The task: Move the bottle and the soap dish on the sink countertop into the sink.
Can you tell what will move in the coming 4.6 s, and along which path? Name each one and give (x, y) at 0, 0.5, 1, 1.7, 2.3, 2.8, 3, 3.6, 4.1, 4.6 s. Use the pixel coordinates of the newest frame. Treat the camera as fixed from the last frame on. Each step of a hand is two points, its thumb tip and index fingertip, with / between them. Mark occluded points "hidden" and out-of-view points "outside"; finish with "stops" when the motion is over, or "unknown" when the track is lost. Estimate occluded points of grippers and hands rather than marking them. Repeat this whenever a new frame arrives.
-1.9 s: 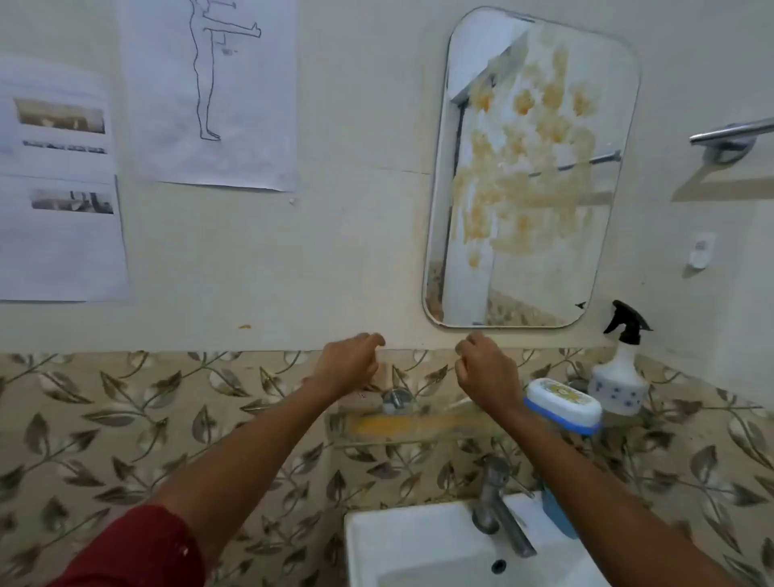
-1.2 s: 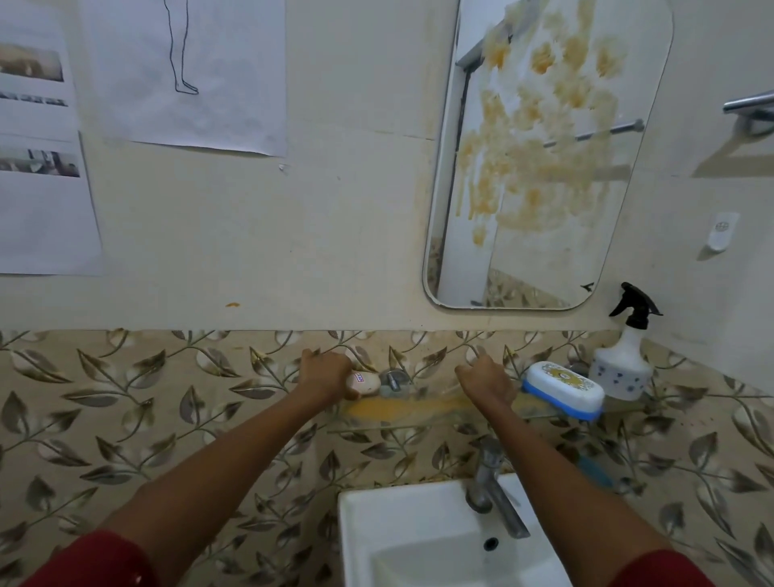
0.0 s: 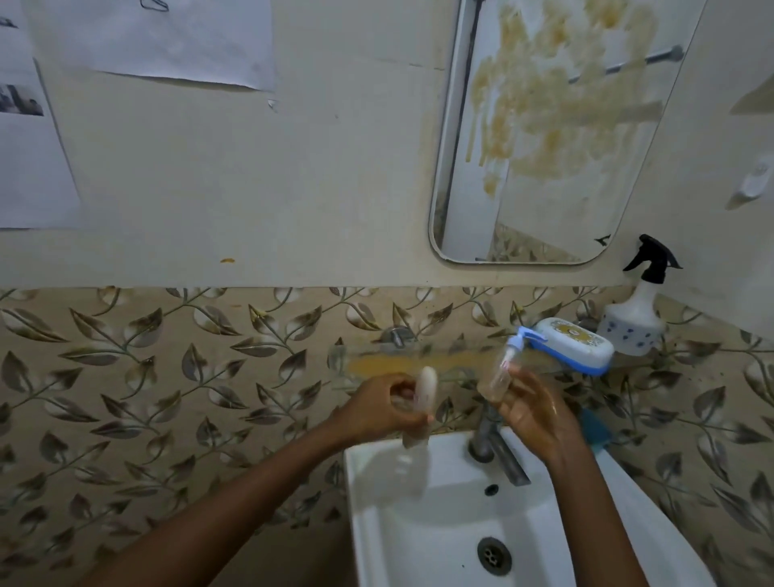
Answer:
small beige bottle: (422, 402) (379, 435) (382, 444) (380, 443) (381, 448) stops
small clear bottle with blue pump: (501, 373) (435, 456) (420, 444) stops
white and blue soap dish: (571, 345) (571, 345) (571, 345) (571, 345) (571, 343) (571, 341) (551, 369) (452, 438) (448, 438) (443, 435)
left hand: (431, 420)/(423, 385) (395, 442)/(375, 431) (396, 451)/(384, 441) (392, 443)/(379, 431) (410, 414)/(417, 412) (415, 407)/(423, 408) (411, 407)/(420, 409) (388, 415)/(403, 413) (394, 421)/(409, 421) (491, 378)/(506, 383)
right hand: (499, 368)/(495, 364) (426, 461)/(437, 446) (418, 461)/(415, 440) (418, 475)/(429, 450) (578, 361)/(600, 340) (565, 353)/(601, 334) (550, 392)/(593, 376) (436, 456)/(473, 445) (440, 461)/(473, 456) (594, 372)/(590, 383)

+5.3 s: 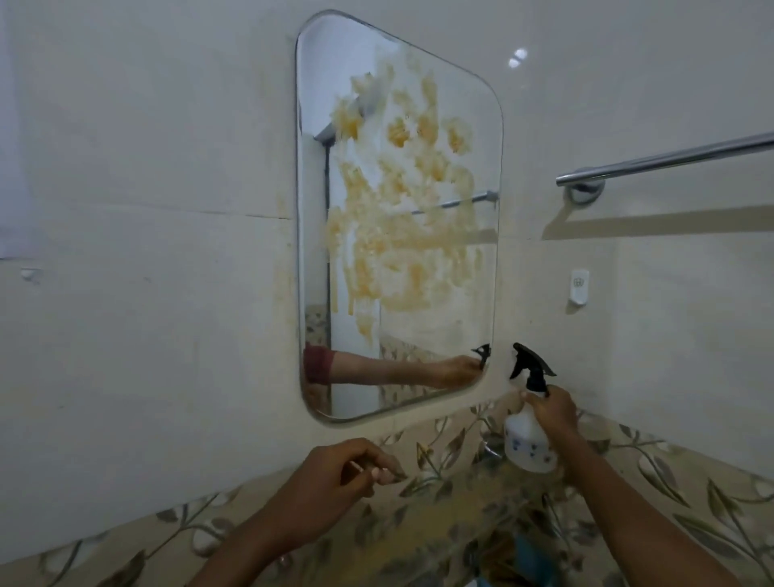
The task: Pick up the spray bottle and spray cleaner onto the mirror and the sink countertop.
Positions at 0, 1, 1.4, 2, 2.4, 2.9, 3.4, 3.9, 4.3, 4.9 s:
white spray bottle with black trigger: (531, 421) (440, 316) (458, 308) (539, 326) (566, 347) (548, 388) (580, 414) (597, 432) (613, 406) (598, 283)
left hand: (375, 462)/(392, 469) (482, 389)/(417, 297) (316, 258)/(307, 203) (286, 288)/(299, 233) stops
right hand: (526, 395)/(531, 402) (413, 239)/(407, 231) (451, 203)/(448, 201) (529, 227)/(528, 230) (562, 244)/(568, 248) (504, 311)/(505, 321) (527, 357)/(522, 352) (551, 396)/(542, 385) (581, 320)/(576, 323) (558, 178)/(552, 178)

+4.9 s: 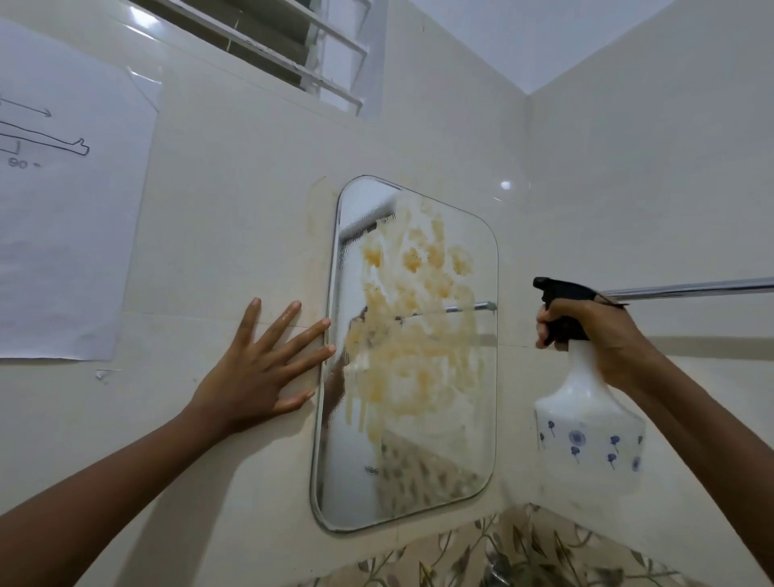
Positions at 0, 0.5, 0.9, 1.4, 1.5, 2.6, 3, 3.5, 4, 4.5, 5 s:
white spray bottle with black trigger: (587, 405) (586, 454) (566, 514) (589, 561) (596, 584) outside outside outside outside outside outside
left hand: (310, 387)/(327, 339) (310, 387)/(327, 339) (310, 387)/(328, 339) (309, 389)/(330, 340) (310, 388)/(328, 341) outside outside outside outside outside outside
right hand: (545, 313)/(541, 314) (535, 347)/(531, 357) (509, 398)/(505, 406) (554, 456)/(554, 459) (558, 476)/(556, 479) outside outside outside outside outside outside

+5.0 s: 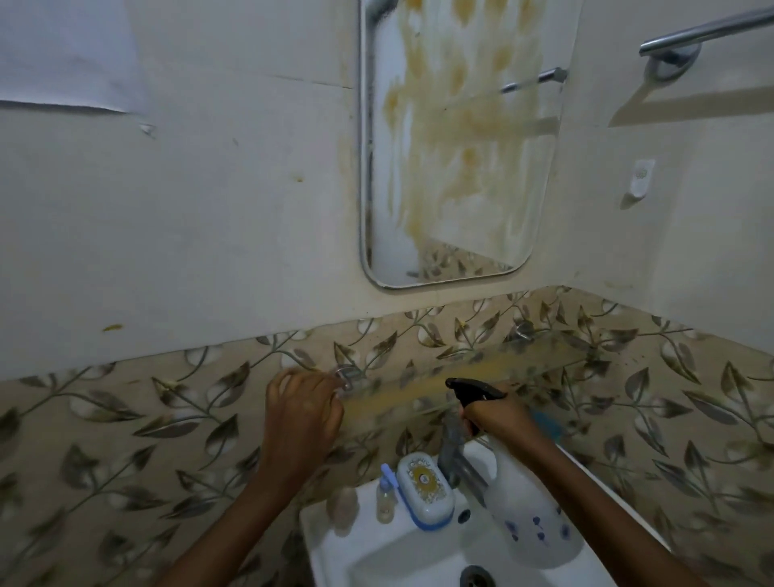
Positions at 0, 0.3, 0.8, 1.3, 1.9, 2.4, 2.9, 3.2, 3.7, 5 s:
white spray bottle with black trigger: (520, 490) (456, 516) (429, 532) (554, 487) (606, 464) (624, 464) (558, 506) (504, 461) (484, 447) (488, 453)
left hand: (332, 398)/(339, 390) (288, 407)/(302, 395) (275, 411)/(295, 396) (321, 400)/(336, 388) (326, 401)/(336, 389) (327, 404)/(334, 395) (331, 405)/(332, 393) (330, 406)/(330, 396) (335, 405)/(334, 397) (355, 420)/(345, 377)
right hand: (469, 414)/(445, 394) (403, 441)/(382, 434) (383, 454)/(355, 444) (518, 413)/(504, 417) (591, 393)/(579, 388) (607, 399)/(600, 391) (530, 459)/(533, 451) (485, 421)/(490, 406) (472, 413)/(472, 405) (511, 424)/(509, 426)

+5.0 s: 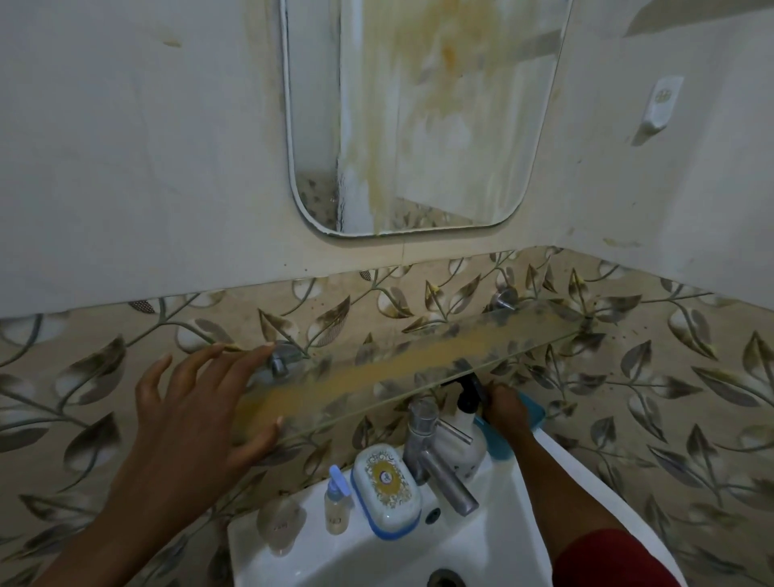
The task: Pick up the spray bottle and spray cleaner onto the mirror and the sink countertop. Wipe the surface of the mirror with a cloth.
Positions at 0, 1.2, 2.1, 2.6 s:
brown cloth: hidden (472, 397) (375, 479) (295, 342)
left hand: (278, 420)/(269, 359) (301, 336)/(330, 292) (267, 364)/(398, 320) (326, 207)/(380, 240)
right hand: (488, 408)/(486, 410) (496, 302)/(484, 294) (448, 283)/(422, 243) (336, 339)/(310, 247)

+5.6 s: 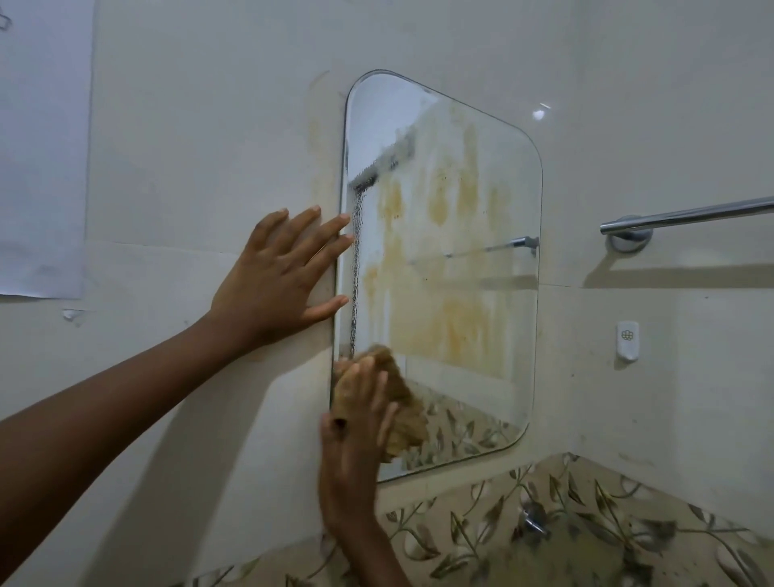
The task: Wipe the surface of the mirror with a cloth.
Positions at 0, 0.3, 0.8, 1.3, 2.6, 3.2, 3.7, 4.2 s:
brown cloth: (385, 405) (430, 396) (481, 378) (421, 350) (455, 393) (445, 233) (423, 332) (504, 212)
left hand: (342, 287)/(340, 229) (342, 287)/(339, 229) (343, 289)/(341, 230) (338, 277)/(338, 228) (320, 261)/(339, 226) (319, 266)/(340, 227) (330, 272)/(338, 222) (335, 280)/(334, 224)
right hand: (330, 407)/(359, 360) (399, 392)/(428, 355) (494, 355)/(504, 331) (388, 353)/(412, 315) (437, 390)/(461, 359) (428, 212)/(461, 188) (392, 346)/(405, 301) (506, 177)/(514, 179)

